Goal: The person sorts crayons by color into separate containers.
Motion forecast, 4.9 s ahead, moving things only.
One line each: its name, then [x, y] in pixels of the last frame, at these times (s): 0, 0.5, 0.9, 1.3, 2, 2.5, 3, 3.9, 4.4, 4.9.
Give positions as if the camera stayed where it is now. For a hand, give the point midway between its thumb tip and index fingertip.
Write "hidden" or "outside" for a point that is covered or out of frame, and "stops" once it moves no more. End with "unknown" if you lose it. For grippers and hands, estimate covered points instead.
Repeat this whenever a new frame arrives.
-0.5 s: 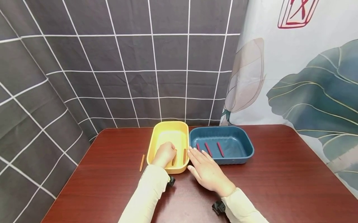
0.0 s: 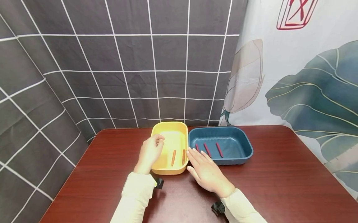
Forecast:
orange crayon: [141, 164] [141, 164] [141, 164] [141, 164] [141, 164] [141, 164] [139, 159] [153, 150] [162, 152] [165, 159]
left hand: [165, 141] [146, 141] [143, 150] [142, 158] [144, 162] [143, 162] [142, 154] [155, 145] [163, 147] [163, 151]

